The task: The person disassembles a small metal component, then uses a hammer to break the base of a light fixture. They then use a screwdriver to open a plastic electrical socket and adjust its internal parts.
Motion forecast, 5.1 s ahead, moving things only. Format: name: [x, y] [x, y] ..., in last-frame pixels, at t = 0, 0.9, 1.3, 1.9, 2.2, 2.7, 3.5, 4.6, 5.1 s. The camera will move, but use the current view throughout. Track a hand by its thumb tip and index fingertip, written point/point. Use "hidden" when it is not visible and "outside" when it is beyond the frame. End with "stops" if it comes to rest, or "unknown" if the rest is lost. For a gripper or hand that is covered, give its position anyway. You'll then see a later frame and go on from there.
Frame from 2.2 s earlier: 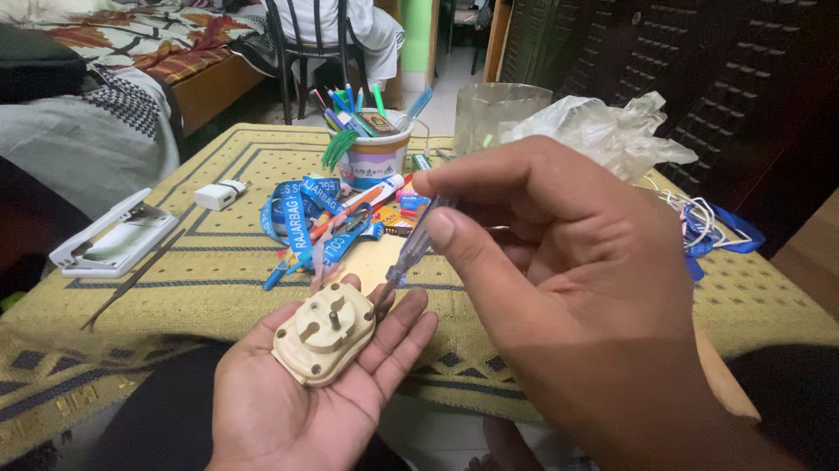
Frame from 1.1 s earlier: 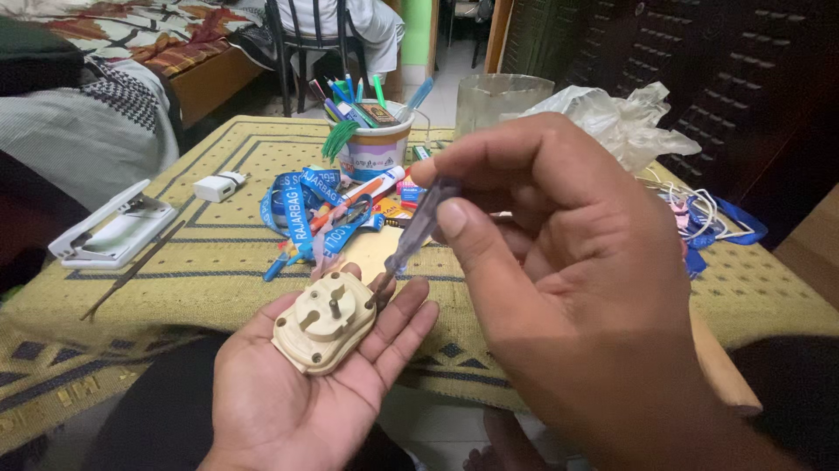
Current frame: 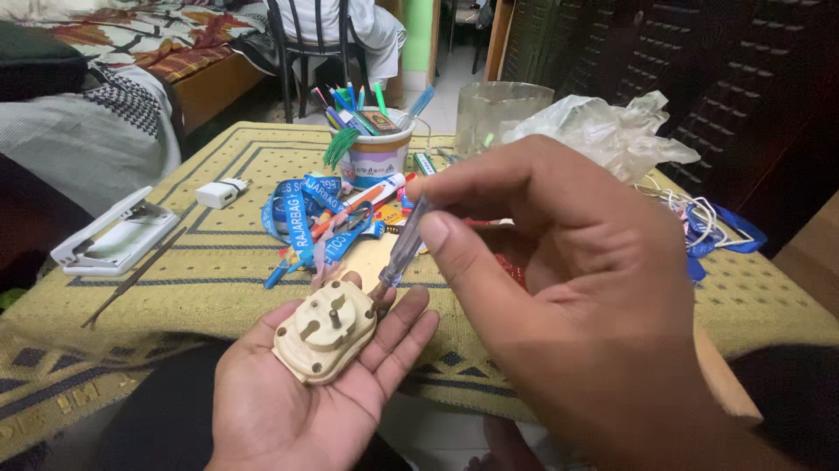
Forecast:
clear-handled screwdriver: [404, 251] [408, 263] [408, 251] [400, 262] [409, 252] [398, 267] [405, 257] [404, 258] [398, 274]
right hand: [431, 232]/[424, 194] [422, 231]/[439, 190] [434, 233]/[431, 190] [418, 236]/[422, 191] [432, 237]/[433, 192] [420, 244]/[424, 212] [427, 248]/[427, 188] [422, 255]/[419, 200] [420, 254]/[428, 225]

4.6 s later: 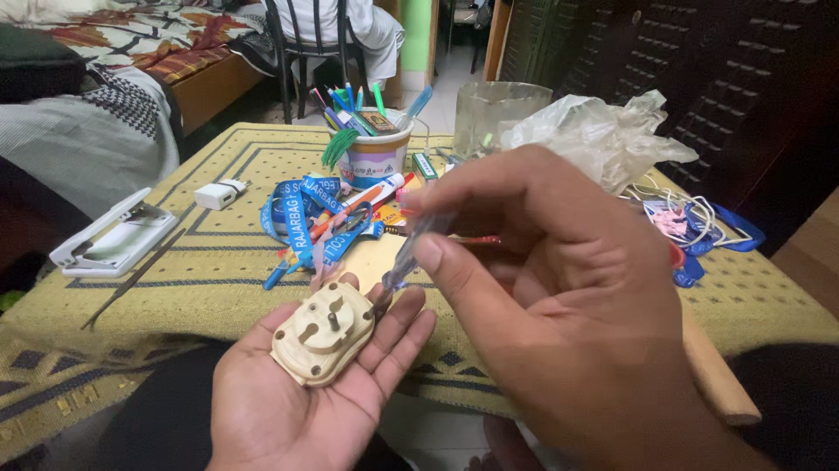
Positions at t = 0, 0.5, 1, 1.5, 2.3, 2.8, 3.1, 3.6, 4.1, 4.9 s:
cream plastic socket adapter: [323, 334] [321, 334] [322, 332] [322, 334] [323, 334] [320, 337] [326, 334] [428, 215] [410, 232] [355, 314]
clear-handled screwdriver: [405, 258] [399, 274] [400, 253] [398, 273] [412, 247] [411, 255] [462, 234] [659, 322] [654, 338] [542, 336]
left hand: [300, 303]/[372, 260] [297, 303]/[366, 262] [297, 301]/[370, 259] [299, 303]/[366, 257] [298, 304]/[370, 266] [299, 299]/[371, 258] [293, 283]/[372, 242] [462, 227]/[451, 209] [435, 231]/[420, 204] [323, 272]/[387, 265]
right hand: [423, 255]/[420, 200] [421, 253]/[429, 225] [423, 253]/[413, 199] [422, 249]/[426, 211] [439, 241]/[436, 192] [436, 247]/[437, 194] [501, 222]/[502, 167] [664, 301]/[635, 276] [647, 301]/[623, 270] [539, 358]/[537, 296]

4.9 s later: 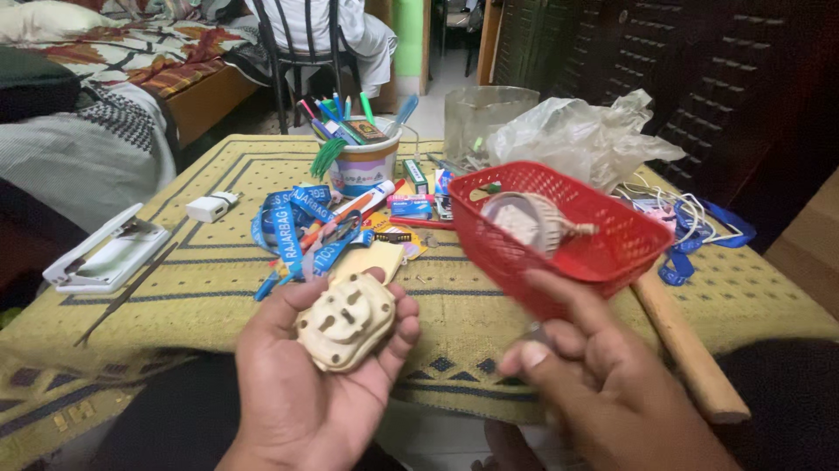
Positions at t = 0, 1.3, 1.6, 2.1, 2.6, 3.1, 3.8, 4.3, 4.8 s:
cream plastic socket adapter: [346, 322] [354, 320] [359, 323] [379, 337] [394, 336] [394, 343] [400, 345] [393, 346] [388, 354]
clear-handled screwdriver: [535, 338] [438, 330] [445, 326] [416, 290] [389, 263] [385, 263] [384, 263] [390, 266] [376, 273]
left hand: [313, 281]/[377, 271] [303, 280]/[382, 271] [302, 279]/[386, 274] [325, 286]/[415, 287] [345, 291]/[424, 285] [361, 298]/[434, 291] [366, 299]/[437, 303] [362, 301]/[431, 306] [363, 300]/[427, 312]
right hand: [532, 359]/[529, 298] [454, 331]/[476, 310] [465, 321]/[490, 306] [403, 290]/[435, 274] [380, 269]/[392, 213] [362, 272]/[379, 205] [377, 270]/[361, 212] [367, 277]/[380, 249] [367, 294]/[366, 256]

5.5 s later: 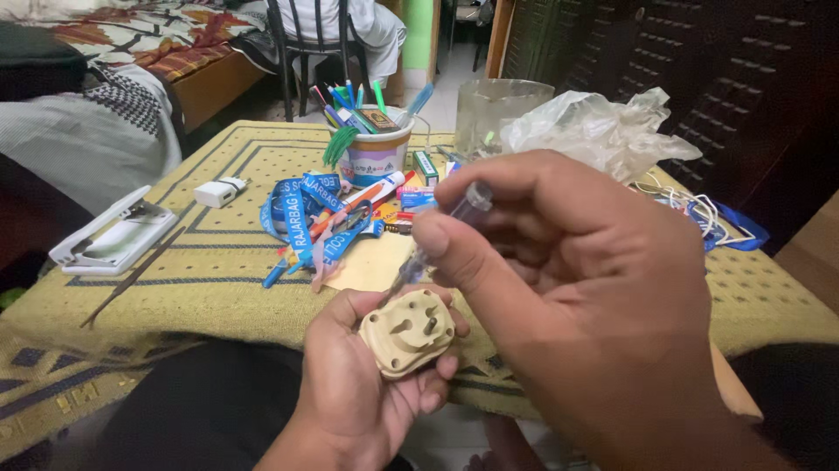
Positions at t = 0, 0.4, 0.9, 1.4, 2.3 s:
clear-handled screwdriver: [430, 249] [428, 264] [427, 265] [469, 257] [512, 236]
left hand: [372, 295]/[442, 295] [374, 295]/[441, 300] [377, 293]/[446, 299] [370, 288]/[440, 281] [360, 283]/[436, 274]
right hand: [431, 240]/[434, 203] [422, 252]/[444, 238] [389, 266]/[449, 274] [448, 231]/[490, 240] [527, 204]/[535, 211]

